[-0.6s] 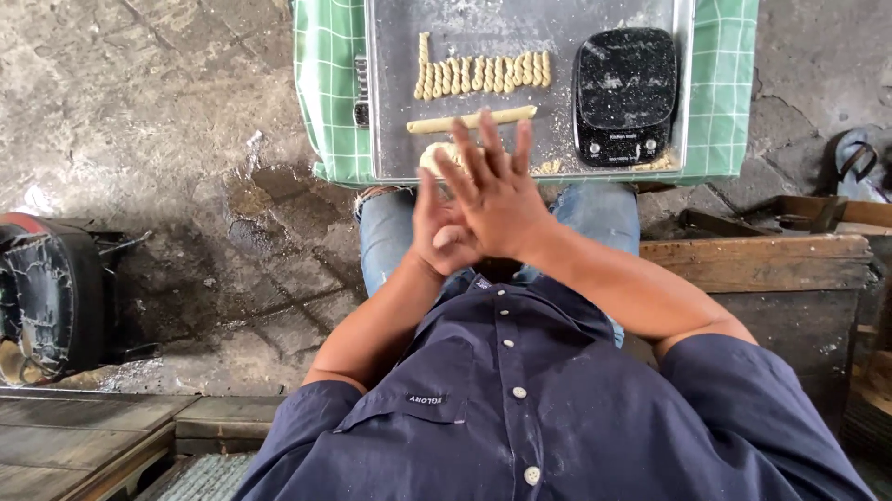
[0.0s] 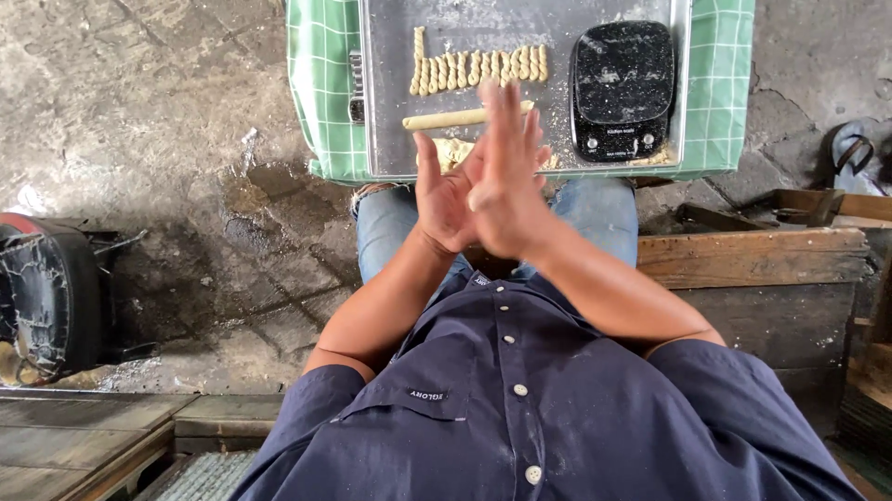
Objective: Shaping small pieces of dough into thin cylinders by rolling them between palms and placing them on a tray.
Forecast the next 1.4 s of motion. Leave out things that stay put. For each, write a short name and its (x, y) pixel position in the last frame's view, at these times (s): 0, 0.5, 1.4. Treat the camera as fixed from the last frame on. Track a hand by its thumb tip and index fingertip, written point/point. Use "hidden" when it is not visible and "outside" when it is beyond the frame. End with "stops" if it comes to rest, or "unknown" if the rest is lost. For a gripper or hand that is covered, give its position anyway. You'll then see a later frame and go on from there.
left hand: (415, 140)/(504, 108) (475, 140)/(519, 159) (406, 142)/(463, 104)
right hand: (476, 189)/(505, 87) (433, 255)/(401, 186) (440, 216)/(443, 126)

